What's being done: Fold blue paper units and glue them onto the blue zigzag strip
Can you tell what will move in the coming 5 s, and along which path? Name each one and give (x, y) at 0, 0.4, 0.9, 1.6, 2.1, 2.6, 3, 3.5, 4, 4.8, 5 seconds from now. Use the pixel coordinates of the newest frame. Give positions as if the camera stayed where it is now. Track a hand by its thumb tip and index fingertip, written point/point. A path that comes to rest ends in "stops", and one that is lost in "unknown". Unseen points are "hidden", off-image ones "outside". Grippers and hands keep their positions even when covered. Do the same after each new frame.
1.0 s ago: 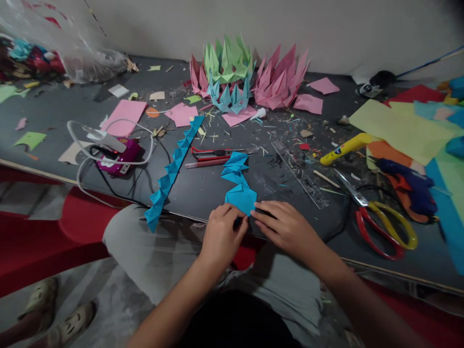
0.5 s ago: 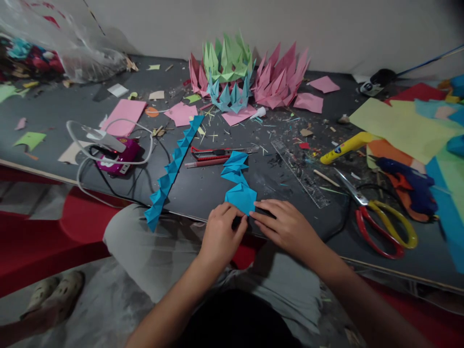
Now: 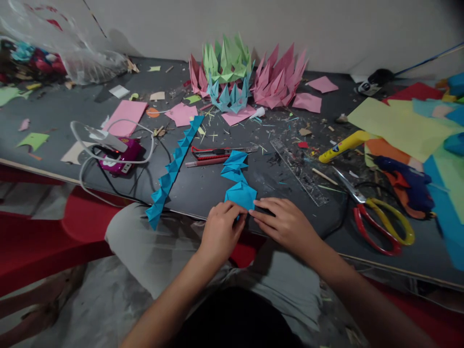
folded blue paper unit: (241, 197) (240, 199) (239, 200) (236, 201) (241, 201) (249, 211) (246, 206) (248, 207) (244, 208) (249, 207) (249, 205)
left hand: (243, 215)/(246, 217) (239, 229)/(246, 218) (235, 230)/(241, 226) (224, 193)/(225, 188) (238, 187)/(239, 188) (246, 193)/(249, 190) (236, 196)/(231, 196) (243, 201)/(240, 204) (239, 199)/(242, 195) (244, 226)/(246, 219) (244, 218)/(246, 218)
right hand: (258, 219)/(250, 213) (256, 217)/(250, 215) (257, 217)/(249, 215) (254, 216)/(247, 214) (256, 209)/(251, 207) (257, 193)/(248, 187) (257, 198)/(252, 196) (255, 199)/(246, 192) (253, 202)/(246, 191) (260, 212)/(254, 205) (258, 218)/(254, 215)

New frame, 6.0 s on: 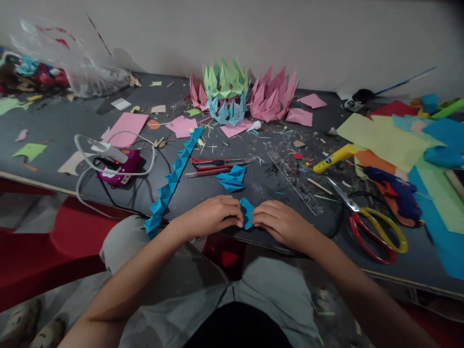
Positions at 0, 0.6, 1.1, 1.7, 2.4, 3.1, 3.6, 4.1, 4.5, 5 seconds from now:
left hand: (243, 223)/(244, 228) (242, 228)/(240, 228) (242, 247)/(246, 231) (235, 217)/(233, 205) (235, 216)/(232, 202) (236, 214)/(235, 208) (232, 209)/(240, 209) (234, 215)/(241, 213) (228, 223)/(240, 222) (230, 225)/(238, 222)
right hand: (257, 223)/(252, 226) (251, 223)/(247, 222) (254, 234)/(248, 227) (252, 209)/(248, 206) (254, 215)/(253, 208) (252, 217)/(253, 214) (257, 212)/(247, 211) (253, 217)/(242, 213) (257, 226)/(244, 222) (256, 227)/(245, 220)

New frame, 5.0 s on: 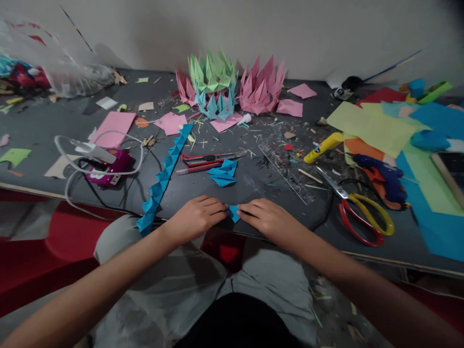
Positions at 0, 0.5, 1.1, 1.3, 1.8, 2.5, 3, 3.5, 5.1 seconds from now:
folded blue paper unit: (234, 213) (236, 213) (237, 208) (236, 209) (234, 211) (232, 211) (233, 213) (231, 220) (298, 201)
blue zigzag paper strip: (164, 177) (164, 177) (164, 177) (164, 177) (164, 177) (164, 177) (164, 177) (170, 155) (221, 60)
left hand: (222, 219)/(230, 216) (222, 223)/(227, 212) (230, 219)/(233, 218) (230, 220)/(232, 219) (232, 220)/(229, 219) (230, 211)/(226, 215) (228, 212)/(221, 211) (181, 158)/(178, 157) (219, 87)/(243, 74)
right hand: (248, 220)/(237, 214) (257, 220)/(245, 214) (244, 222)/(240, 218) (241, 220)/(238, 216) (238, 217)/(239, 218) (235, 209)/(240, 212) (236, 207)/(241, 209) (241, 218)/(236, 214) (304, 208)/(299, 206)

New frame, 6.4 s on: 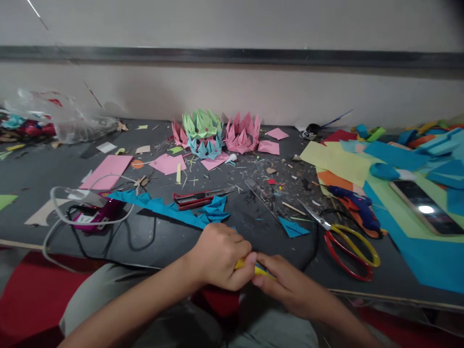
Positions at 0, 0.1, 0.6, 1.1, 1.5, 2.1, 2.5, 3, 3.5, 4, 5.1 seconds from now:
blue zigzag paper strip: (168, 210) (168, 210) (168, 210) (175, 214) (179, 216) (175, 218) (174, 215) (175, 216) (177, 217) (165, 229) (186, 217)
yellow glue stick: (255, 268) (257, 268) (271, 250) (285, 240) (256, 232) (250, 235) (249, 235) (249, 234) (268, 222) (267, 223) (244, 237)
yellow glue stick cap: (240, 263) (241, 259) (181, 177) (189, 186) stops
left hand: (257, 257)/(241, 265) (252, 250)/(238, 262) (189, 179)/(180, 178) (236, 243)/(238, 237) (240, 249)/(241, 244) (240, 250)/(240, 248) (239, 249)/(240, 249) (240, 249)/(240, 247) (238, 241)/(246, 230) (236, 253)/(240, 244) (229, 251)/(235, 250)
right hand: (249, 277)/(243, 277) (251, 275)/(245, 272) (268, 254)/(262, 239) (277, 243)/(285, 231) (255, 242)/(256, 223) (249, 246)/(249, 226) (250, 246)/(247, 227) (251, 246)/(248, 227) (267, 227)/(271, 210) (265, 229)/(271, 211) (245, 247)/(243, 229)

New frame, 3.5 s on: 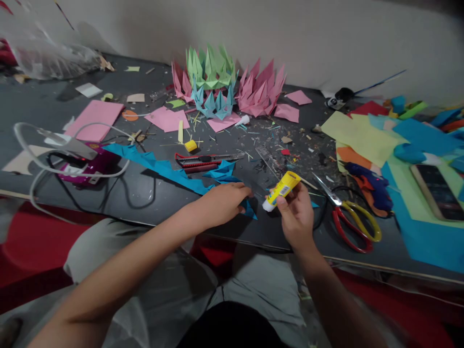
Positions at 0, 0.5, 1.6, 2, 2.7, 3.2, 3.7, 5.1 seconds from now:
folded blue paper unit: (314, 205) (314, 205) (314, 205) (314, 205) (314, 205) (314, 205) (296, 201) (278, 204)
blue zigzag paper strip: (178, 177) (164, 188) (189, 178) (189, 178) (181, 176) (185, 176) (187, 175) (183, 180)
yellow glue stick: (281, 190) (281, 192) (254, 203) (261, 205) (314, 147) (271, 158) stops
left hand: (242, 208)/(251, 198) (239, 218)/(244, 211) (232, 216)/(237, 216) (232, 215)/(237, 215) (236, 210)/(246, 205) (234, 207)/(245, 202) (234, 204)/(246, 199) (234, 205)/(246, 197)
right hand: (278, 196)/(284, 179) (276, 197)/(283, 180) (252, 214)/(252, 195) (261, 216)/(259, 197) (302, 162)/(294, 170) (298, 192)/(293, 184) (302, 203)/(300, 194) (273, 206)/(281, 193)

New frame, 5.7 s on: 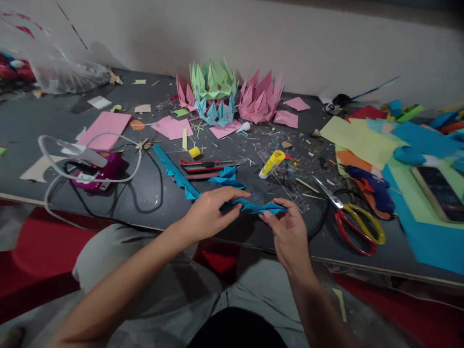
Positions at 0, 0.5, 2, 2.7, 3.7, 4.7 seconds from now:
folded blue paper unit: (272, 208) (270, 206) (263, 218) (252, 232) (255, 218) (255, 216)
yellow glue stick: (273, 163) (273, 163) (273, 163) (273, 163) (268, 207) (267, 209)
left hand: (240, 205)/(249, 198) (240, 205)/(249, 198) (245, 217)/(253, 214) (237, 226)/(242, 230) (244, 223)/(246, 221) (251, 223)/(247, 217)
right hand: (265, 212)/(273, 202) (265, 210)/(274, 200) (255, 217)/(264, 217) (252, 229)/(244, 233) (261, 218)/(261, 204) (265, 216)/(260, 204)

